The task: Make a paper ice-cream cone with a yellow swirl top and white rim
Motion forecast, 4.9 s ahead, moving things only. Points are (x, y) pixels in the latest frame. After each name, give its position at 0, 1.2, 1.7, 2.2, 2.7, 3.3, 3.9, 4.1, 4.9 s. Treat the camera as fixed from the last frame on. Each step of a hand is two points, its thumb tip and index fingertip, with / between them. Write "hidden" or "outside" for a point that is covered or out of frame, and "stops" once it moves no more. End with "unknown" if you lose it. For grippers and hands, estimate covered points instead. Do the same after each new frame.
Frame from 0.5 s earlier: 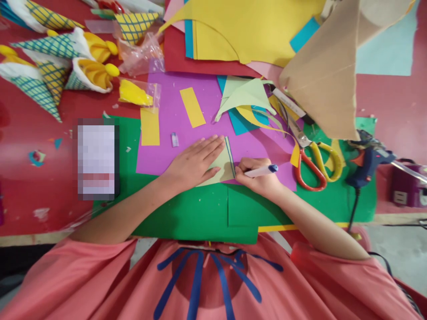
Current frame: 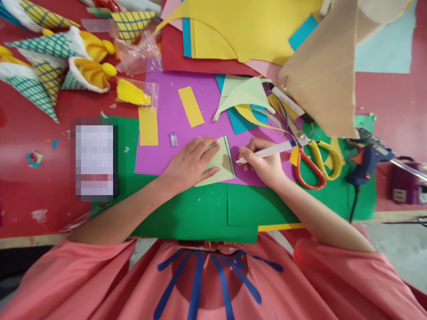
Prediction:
white marker with blue end: (267, 152) (245, 129) (247, 135) (250, 143) (251, 152) (253, 162) (256, 169) (271, 162) (275, 158)
left hand: (218, 166)/(220, 146) (217, 166)/(217, 150) (217, 167)/(217, 150) (217, 167)/(217, 148) (217, 167)/(218, 149) (217, 166)/(218, 149) (218, 167)/(218, 149) (219, 178)/(220, 147) (217, 170)/(223, 152)
right hand: (237, 148)/(249, 159) (224, 128)/(239, 134) (225, 135)/(241, 142) (227, 142)/(240, 149) (228, 151)/(241, 158) (232, 160)/(244, 168) (233, 168)/(245, 177) (242, 157)/(252, 168) (247, 148)/(251, 160)

